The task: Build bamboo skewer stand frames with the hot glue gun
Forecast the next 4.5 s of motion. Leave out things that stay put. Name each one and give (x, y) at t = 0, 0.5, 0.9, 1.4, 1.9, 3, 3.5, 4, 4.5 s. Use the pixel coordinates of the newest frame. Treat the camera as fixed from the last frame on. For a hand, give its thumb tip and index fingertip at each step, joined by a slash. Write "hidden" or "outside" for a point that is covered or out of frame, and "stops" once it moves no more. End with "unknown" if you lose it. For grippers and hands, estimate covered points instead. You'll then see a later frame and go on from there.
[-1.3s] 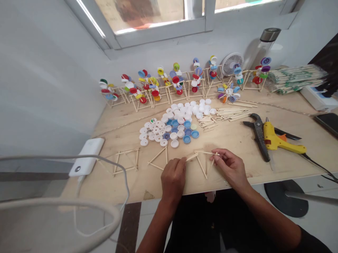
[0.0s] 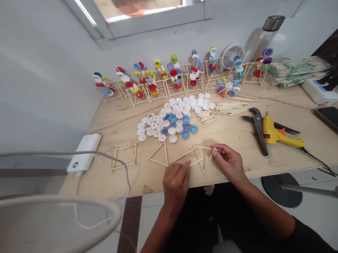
left hand: (188, 169)/(191, 163) (188, 176)/(192, 170) (189, 176)/(193, 170) (187, 175)/(191, 169) (187, 172)/(190, 166) (187, 152)/(190, 151) stops
right hand: (212, 152)/(210, 148) (212, 153)/(210, 148) (211, 153)/(210, 148) (205, 160)/(203, 148) (202, 163)/(197, 151) stops

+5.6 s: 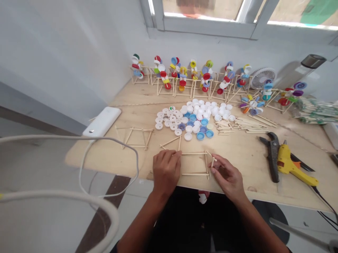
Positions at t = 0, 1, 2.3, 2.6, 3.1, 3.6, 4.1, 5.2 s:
bamboo skewer triangle frame with two rails: (206, 163) (207, 164) (213, 166) stops
left hand: (179, 158)/(182, 153) (160, 167)/(164, 164) (189, 157)/(191, 159) (179, 162)/(184, 164) (169, 171)/(174, 169) (182, 162)/(184, 161) (186, 160)/(186, 163) (179, 153)/(179, 157)
right hand: (212, 170)/(212, 156) (215, 168)/(215, 154) (220, 171)/(219, 157) (219, 170)/(217, 157) stops

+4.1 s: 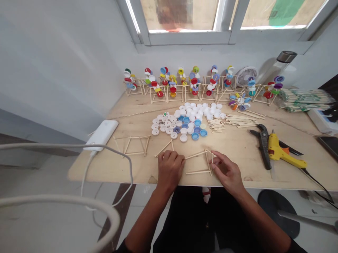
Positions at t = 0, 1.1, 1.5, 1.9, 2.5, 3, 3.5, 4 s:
bamboo skewer triangle: (167, 148) (168, 146) (165, 155) (169, 161) (163, 166) (167, 162) stops
left hand: (184, 159)/(184, 162) (176, 154)/(177, 157) (165, 166)/(166, 168) (171, 179)/(173, 181) (172, 187)/(171, 193) (164, 210)/(159, 218) (155, 211)/(157, 218) (165, 196)/(164, 203)

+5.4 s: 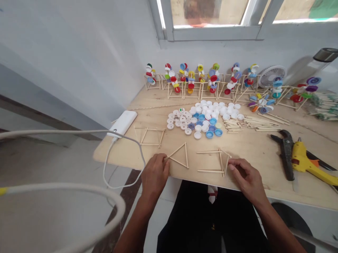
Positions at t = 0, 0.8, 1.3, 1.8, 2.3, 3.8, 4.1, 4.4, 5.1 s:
bamboo skewer triangle frame with two rails: (220, 162) (220, 161) (220, 161) (220, 161) (222, 160) (229, 159) (233, 158) stops
bamboo skewer triangle: (180, 156) (181, 155) (180, 159) (182, 162) (185, 164) (204, 157) (210, 154) stops
left hand: (167, 161)/(167, 159) (167, 158)/(167, 161) (169, 159)/(167, 161) (172, 159)/(167, 158) (176, 160)/(173, 154) (198, 154)/(197, 149) (205, 151)/(205, 145) (211, 151)/(208, 141) (214, 155)/(211, 154)
right hand: (230, 167)/(228, 165) (226, 168)/(225, 168) (224, 167)/(225, 169) (225, 167)/(224, 168) (226, 164)/(225, 166) (233, 161)/(233, 163) (240, 161)/(237, 162) (241, 163)/(240, 165) (242, 164)/(239, 165)

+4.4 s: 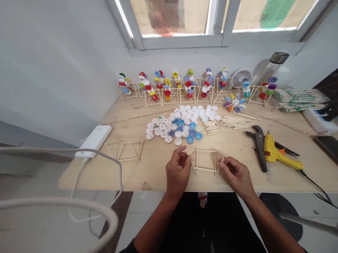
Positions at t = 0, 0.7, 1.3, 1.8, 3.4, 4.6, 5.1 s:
yellow hot glue gun: (275, 153) (275, 153) (275, 153) (275, 153) (253, 194) (214, 181) (213, 181)
left hand: (190, 157)/(186, 147) (193, 161)/(191, 160) (194, 166)/(192, 161) (192, 168)/(191, 162) stops
right hand: (221, 164)/(220, 166) (221, 165)/(220, 166) (221, 164)/(218, 164) (221, 165)/(219, 164) (246, 198)/(241, 193) (212, 186)/(217, 190) (212, 185)/(216, 189)

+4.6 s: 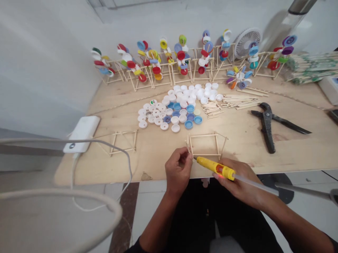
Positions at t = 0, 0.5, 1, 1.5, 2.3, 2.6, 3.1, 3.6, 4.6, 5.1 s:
yellow hot glue gun: (217, 168) (217, 168) (217, 168) (217, 168) (216, 167) (219, 169) (266, 153) (223, 124) (210, 123) (214, 126)
right hand: (216, 174)/(221, 177) (216, 173)/(220, 175) (216, 174)/(220, 176) (215, 173)/(221, 176) (215, 173)/(220, 175) (218, 175)/(223, 177) (249, 162)/(251, 162) (221, 132)/(229, 139) (209, 132)/(209, 136) (213, 137)/(220, 140)

